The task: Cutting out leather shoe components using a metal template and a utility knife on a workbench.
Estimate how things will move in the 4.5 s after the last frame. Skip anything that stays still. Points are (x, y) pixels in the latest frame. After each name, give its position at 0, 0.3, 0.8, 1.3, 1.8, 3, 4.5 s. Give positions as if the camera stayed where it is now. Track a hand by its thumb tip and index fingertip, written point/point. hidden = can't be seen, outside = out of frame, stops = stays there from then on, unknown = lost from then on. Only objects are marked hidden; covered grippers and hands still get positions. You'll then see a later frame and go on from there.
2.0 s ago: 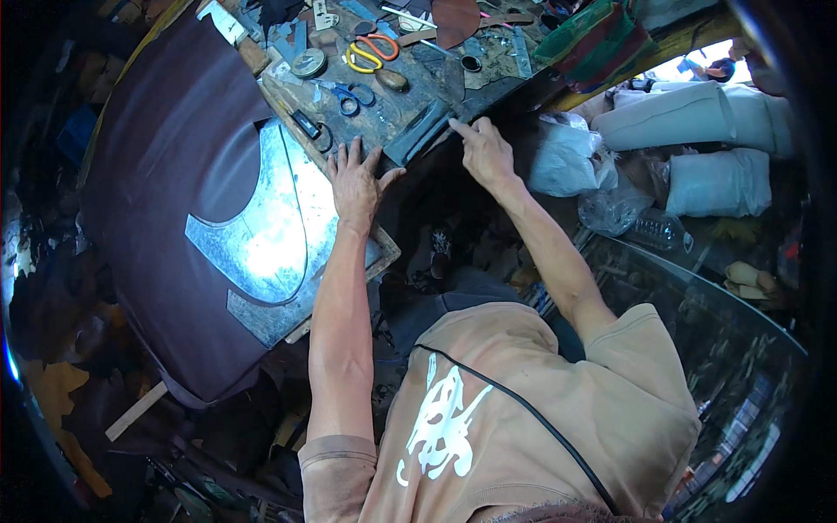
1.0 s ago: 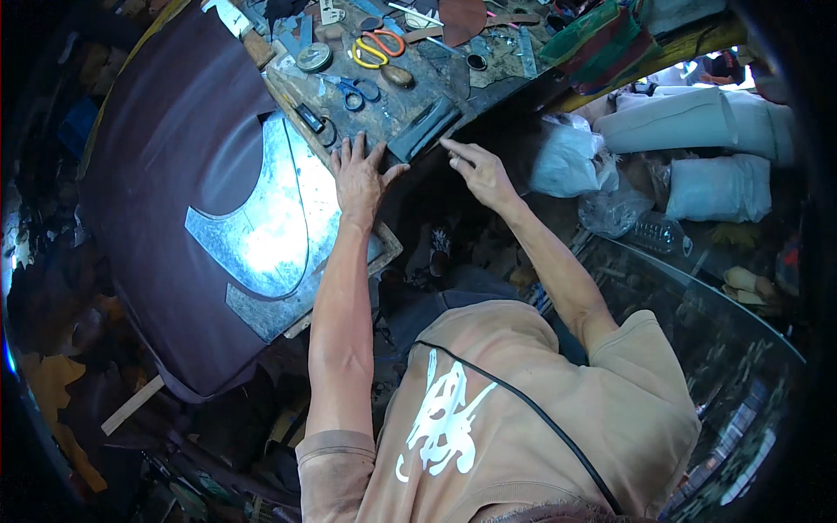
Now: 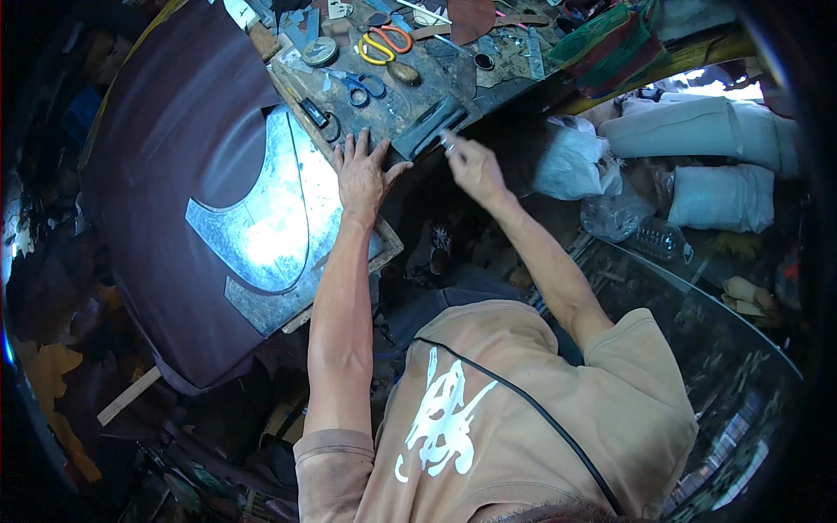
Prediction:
metal utility knife: (449, 143) (468, 128) (462, 131) (472, 125) (465, 124) (408, 83) (393, 249)
right hand: (451, 151)/(446, 132) (458, 143)/(455, 126) (461, 140)/(457, 123) (478, 139)/(468, 119) (472, 143)/(459, 126) (410, 89)/(418, 85) (406, 266)/(395, 252)

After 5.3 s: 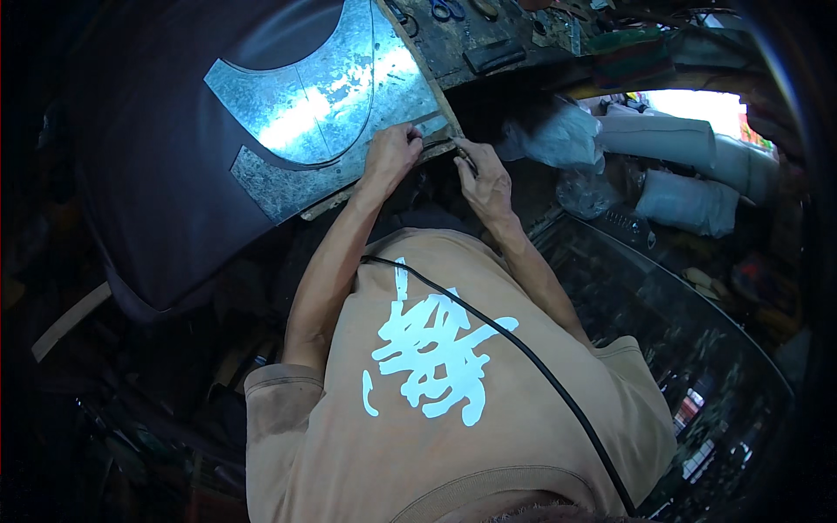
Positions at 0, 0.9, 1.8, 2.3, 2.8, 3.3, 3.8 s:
metal utility knife: (464, 157) (458, 172) (445, 189) (457, 147) (458, 160) (495, 199) (478, 142)
small leather scrap strip: (435, 143) (432, 147) (423, 153) (428, 144) (431, 146) (472, 184) hidden
left hand: (417, 141)/(416, 137) (422, 154)/(414, 152) (419, 145)/(407, 159) (418, 145)/(408, 155) (418, 147)/(412, 157) (468, 188)/(463, 186) (330, 132)/(313, 119)
right hand: (460, 156)/(461, 140) (453, 158)/(453, 152) (443, 168)/(440, 158) (453, 157)/(458, 149) (448, 161)/(451, 152) (489, 158)/(489, 151) (459, 106)/(461, 98)

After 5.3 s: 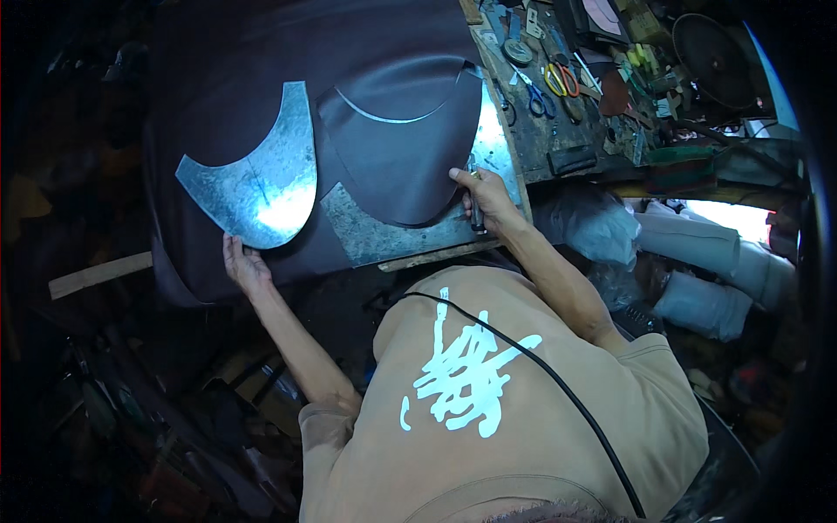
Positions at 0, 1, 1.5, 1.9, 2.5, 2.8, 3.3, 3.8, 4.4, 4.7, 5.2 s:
metal utility knife: (476, 209) (600, 141) outside (632, 46) (614, 71) (539, 112) (495, 127) (482, 114) (472, 120) (485, 115) (486, 113)
curved metal template: (264, 190) (299, 157) (294, 168) (288, 171) (302, 149) (369, 58) (369, 67) stops
large dark brown leather hide: (255, 85) (255, 85) (255, 85) (255, 85) (255, 85) (255, 85) (255, 85) (248, 140) (245, 116) (257, 127) (253, 149)
curved cut leather shoe piece: (403, 160) (593, 101) outside outside outside stops
left hand: (235, 236)/(227, 229) (270, 208)/(259, 197) (264, 226)/(255, 221) (258, 232)/(249, 228) (270, 214)/(257, 207) (322, 111)/(311, 106) (183, 270)/(172, 283) (185, 260)/(179, 269) (175, 239)/(172, 246) (217, 242)/(214, 246) (191, 303)/(177, 289)
right hand: (454, 173)/(455, 178) (595, 92)/(581, 69) outside (634, 25)/(633, 26) (610, 43)/(606, 36) (532, 75)/(529, 68) (481, 92)/(487, 85) (469, 83)/(472, 90) (460, 84)/(463, 89) (473, 83)/(475, 87) (473, 81)/(475, 86)

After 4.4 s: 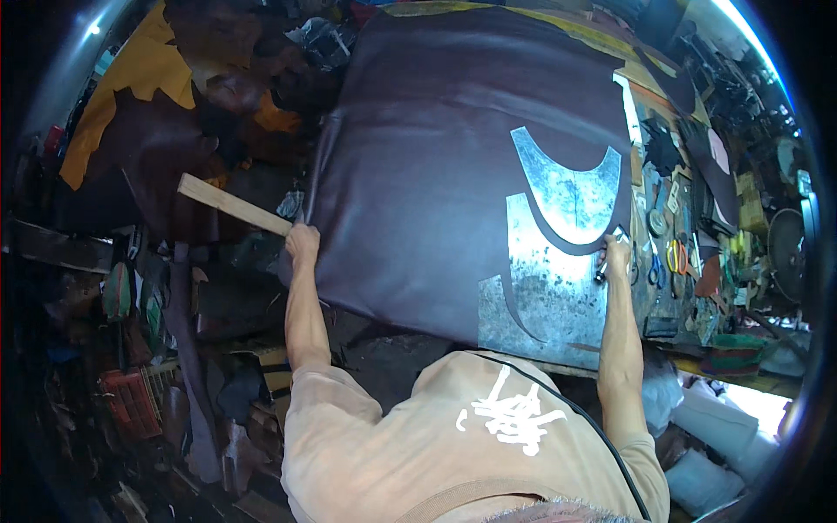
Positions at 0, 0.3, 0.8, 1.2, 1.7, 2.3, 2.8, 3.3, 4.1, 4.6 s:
metal utility knife: (603, 267) (613, 266) (614, 265) (615, 269) (603, 271) (580, 331) hidden hidden hidden (653, 373)
large dark brown leather hide: (438, 170) (455, 186) (451, 202) (454, 210) (461, 189) (453, 186) (498, 164) (514, 156) stops
long thin leather offcut: hidden hidden hidden hidden hidden hidden (628, 191) (619, 196) (770, 277) (679, 348)
left hand: (313, 227)/(305, 230) (361, 258)/(357, 259) (299, 289)/(294, 270) (343, 347)/(342, 347) (352, 246)/(333, 242) (302, 282)/(301, 280) (315, 273)/(300, 265) (477, 306)/(464, 277) (644, 281)/(648, 253) (682, 321)/(673, 350)
right hand: (606, 234)/(606, 238) (615, 236)/(615, 240) (616, 235)/(615, 239) (617, 238)/(617, 242) (606, 240)/(604, 244) (574, 303)/(573, 312) (616, 265)/(617, 271) (626, 192)/(624, 183) unknown

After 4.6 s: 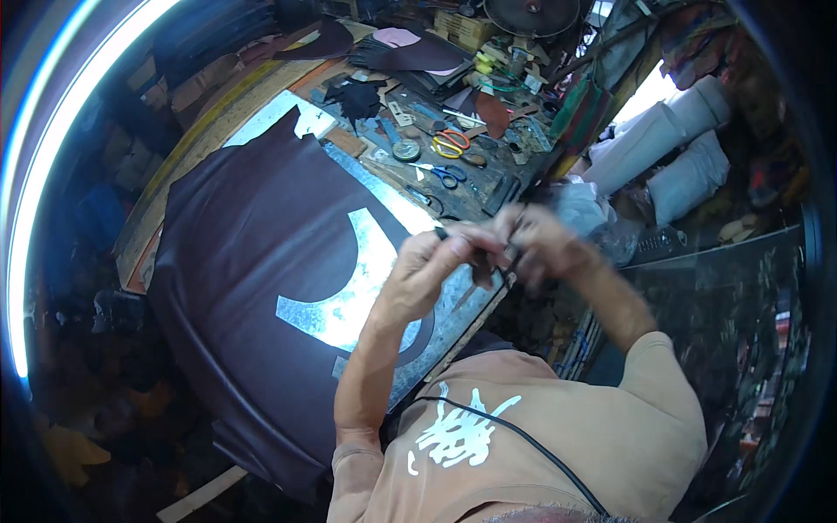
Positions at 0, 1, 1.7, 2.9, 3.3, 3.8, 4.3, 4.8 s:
metal utility knife: (511, 267) (454, 264) (443, 303) (398, 210) stops
curved metal template: (356, 303) (356, 303) (371, 312) (379, 311) stops
left hand: (453, 237)/(489, 249) (337, 354)/(313, 348) (318, 320)/(281, 302) (327, 339)/(286, 312) (324, 334)/(285, 306) stops
right hand: (518, 241)/(506, 234) (453, 262)/(452, 253) (438, 312)/(432, 284) (395, 223)/(387, 205) stops

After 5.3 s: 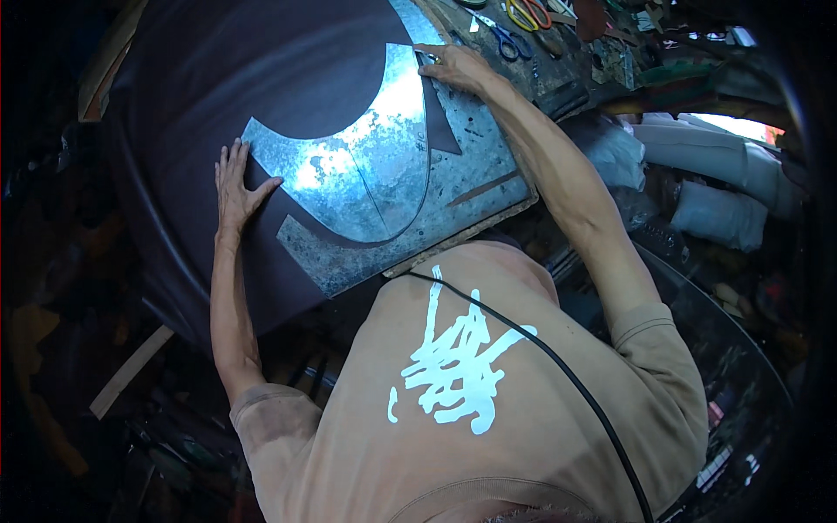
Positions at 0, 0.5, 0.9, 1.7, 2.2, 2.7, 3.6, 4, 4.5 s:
metal utility knife: (426, 59) (422, 57) (416, 58) (361, 137) (264, 142) (263, 141) (278, 160) (300, 183) (340, 221)
right hand: (418, 70)/(417, 46) (417, 67)/(413, 42) (417, 65)/(410, 46) (367, 144)/(354, 126) (258, 148)/(258, 128) (258, 146)/(258, 129) (276, 163)/(281, 152) (298, 189)/(297, 174) (335, 224)/(333, 210)

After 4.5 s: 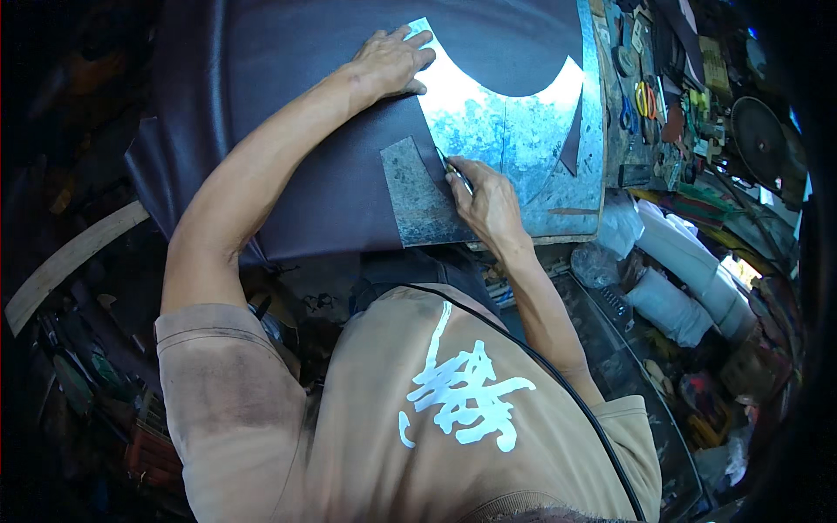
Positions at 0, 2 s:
metal utility knife: (459, 175) (504, 207)
left hand: (417, 89)/(419, 64) (484, 194)/(469, 119)
right hand: (456, 176)/(455, 160) (515, 219)/(505, 206)

